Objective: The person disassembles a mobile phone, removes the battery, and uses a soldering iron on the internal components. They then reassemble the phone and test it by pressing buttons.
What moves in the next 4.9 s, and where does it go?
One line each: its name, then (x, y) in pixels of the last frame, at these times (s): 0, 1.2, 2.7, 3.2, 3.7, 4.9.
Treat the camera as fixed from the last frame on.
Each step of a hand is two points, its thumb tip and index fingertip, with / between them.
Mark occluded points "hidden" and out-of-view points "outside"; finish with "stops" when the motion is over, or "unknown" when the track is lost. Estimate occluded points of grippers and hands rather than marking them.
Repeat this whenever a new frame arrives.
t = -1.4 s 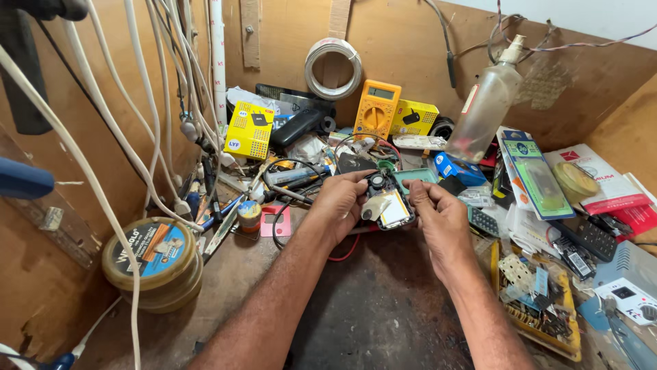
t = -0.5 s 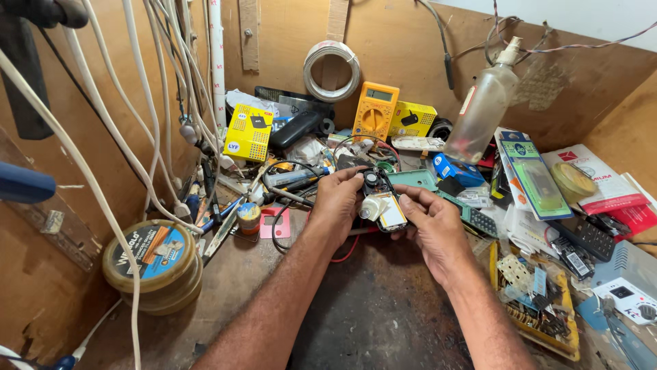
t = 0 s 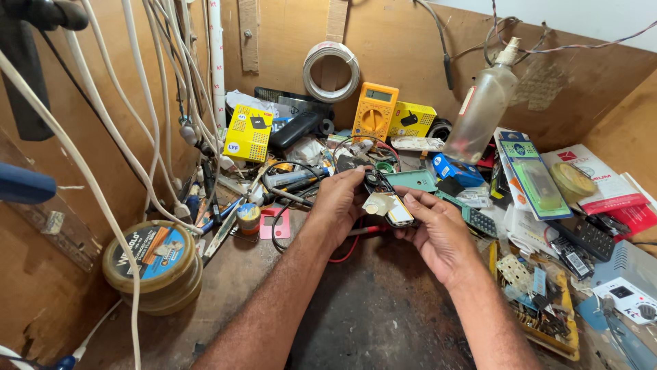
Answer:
opened black mobile phone body: (386, 199) (373, 214) (360, 203) (364, 201) (361, 189) (355, 177)
left hand: (361, 169)/(373, 169) (349, 169)/(382, 178) (356, 176)/(365, 182) (371, 220)/(353, 186) (366, 204)/(350, 170) (358, 194)/(343, 172)
right hand: (407, 197)/(395, 188) (388, 222)/(385, 204) (412, 230)/(417, 219) (413, 220)/(417, 216) (426, 191)/(422, 186) (369, 182)/(369, 175)

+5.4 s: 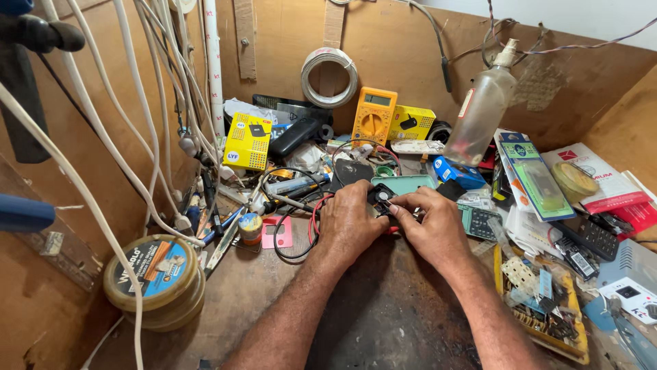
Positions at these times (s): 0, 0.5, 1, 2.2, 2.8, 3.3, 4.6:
opened black mobile phone body: (380, 201) (385, 209) (392, 217) (393, 226) (387, 224) (389, 227) (391, 233)
left hand: (390, 219)/(369, 194) (398, 223)/(375, 195) (401, 228)/(382, 206) (399, 244)/(385, 214) (393, 238)/(383, 216) (397, 239)/(383, 214) (397, 238)/(383, 229)
right hand: (392, 210)/(391, 202) (399, 218)/(399, 211) (403, 225)/(406, 217) (412, 225)/(414, 220) (396, 225)/(400, 220) (398, 230)/(402, 229) (404, 258)/(395, 233)

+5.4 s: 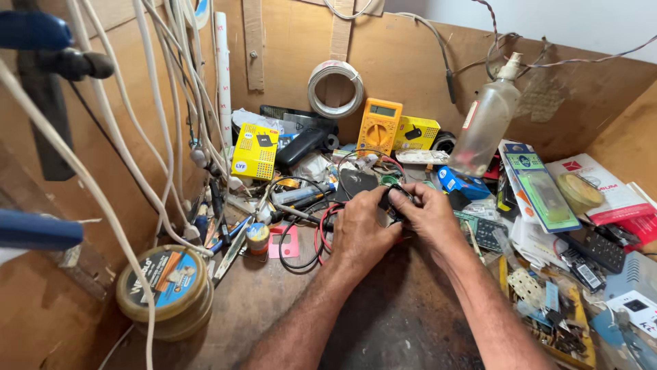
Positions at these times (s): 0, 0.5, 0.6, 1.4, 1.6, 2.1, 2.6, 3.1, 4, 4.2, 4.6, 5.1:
opened black mobile phone body: (394, 205) (393, 204) (393, 205) (396, 213) (387, 216) (387, 220) (374, 207) (371, 204) (371, 206) (372, 206) (374, 206) (372, 212)
left hand: (400, 224)/(386, 190) (394, 223)/(382, 187) (396, 224)/(385, 188) (405, 225)/(384, 191) (404, 207)/(382, 192) (378, 196)/(400, 205) (364, 191)/(381, 185) (362, 190)/(379, 185) (367, 192)/(379, 187) (365, 196)/(379, 195) (365, 199)/(385, 194) (374, 199)/(380, 189)
right hand: (393, 195)/(390, 195) (386, 192)/(384, 194) (387, 192)/(385, 194) (402, 193)/(395, 201) (409, 188)/(401, 198) (407, 193)/(401, 193) (370, 233)/(381, 213) (369, 228)/(374, 206) (379, 200)/(383, 190) (389, 192)/(389, 185) (389, 194)/(389, 180) (381, 192)/(390, 185)

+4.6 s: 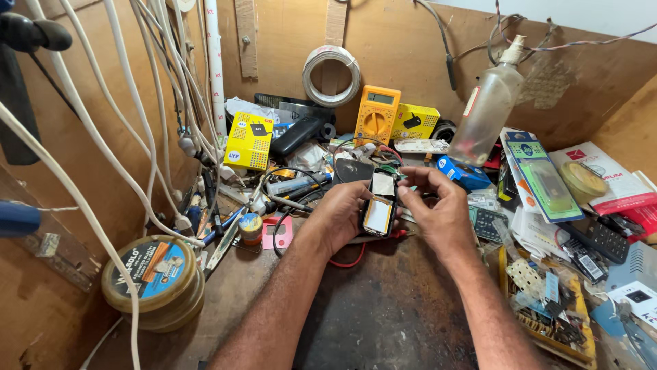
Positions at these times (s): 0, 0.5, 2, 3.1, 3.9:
opened black mobile phone body: (381, 203) (379, 210) (378, 205) (359, 206) (355, 203)
left hand: (371, 195)/(394, 189) (381, 194)/(388, 184) (379, 196)/(383, 180) (368, 182)/(370, 185) (358, 178)/(361, 180)
right hand: (400, 189)/(399, 173) (389, 187)/(401, 179) (391, 183)/(401, 180) (375, 179)/(377, 176) (362, 187)/(369, 174)

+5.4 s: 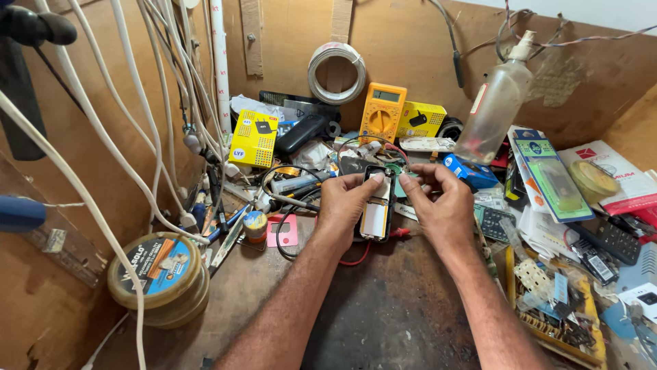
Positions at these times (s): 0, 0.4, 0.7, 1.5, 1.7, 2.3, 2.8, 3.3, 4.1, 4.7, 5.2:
left hand: (380, 178)/(381, 184) (382, 182)/(378, 181) (373, 172)/(376, 178) (369, 173)/(370, 172) (367, 173)/(369, 172) (364, 172)/(368, 171) (364, 172)/(369, 172) (360, 168)/(374, 183) (375, 183)/(377, 176) (370, 180)/(368, 174) (371, 182)/(367, 173)
right hand: (404, 179)/(413, 172) (391, 200)/(398, 195) (379, 221)/(389, 205) (375, 237)/(380, 209) (379, 229)/(379, 204) (370, 234)/(373, 202) (381, 199)/(388, 190) (380, 185)/(384, 174) (398, 185)/(401, 180) (389, 198)/(398, 188) (368, 223)/(394, 189)

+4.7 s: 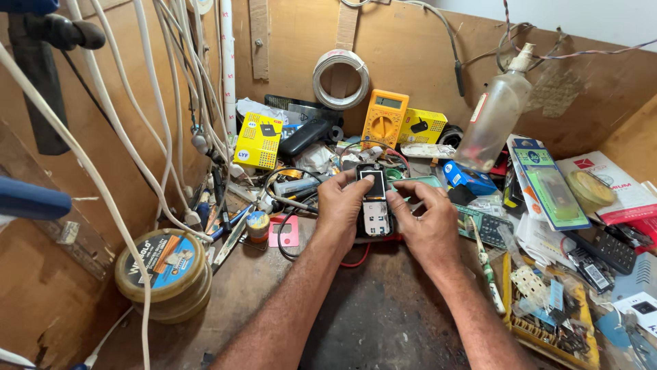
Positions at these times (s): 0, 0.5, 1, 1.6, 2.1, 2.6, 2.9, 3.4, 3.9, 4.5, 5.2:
opened black mobile phone body: (374, 201) (386, 201) (404, 212) (456, 218) (448, 238) (417, 260) (428, 275) stops
green phone front cover with keypad: (478, 226) (478, 226) (478, 226) (478, 226) (478, 226) (478, 226) (457, 226) (473, 224) (544, 197) (429, 226) (431, 237)
red and black multimeter probe leads: (362, 242) (362, 242) (362, 242) (362, 242) (353, 202) (352, 196) (357, 200) (355, 201) (325, 212) (335, 220) (335, 220)
left hand: (370, 178)/(368, 172) (370, 180)/(367, 171) (384, 193)/(383, 184) (397, 207)/(387, 204) (361, 215)/(353, 205) (356, 201)/(352, 199) (372, 200)/(361, 199) (374, 196)/(365, 196) (383, 199)/(376, 199) (419, 208)/(427, 211) (425, 220)/(434, 214)
right hand: (388, 195)/(397, 186) (367, 219)/(393, 187) (384, 227)/(406, 196) (429, 226)/(455, 207) (416, 245)/(436, 217) (396, 264)/(411, 233) (453, 229)/(461, 217) (478, 234)/(480, 217) (554, 192)/(562, 197) (449, 214)/(442, 210) (435, 225)/(435, 233)

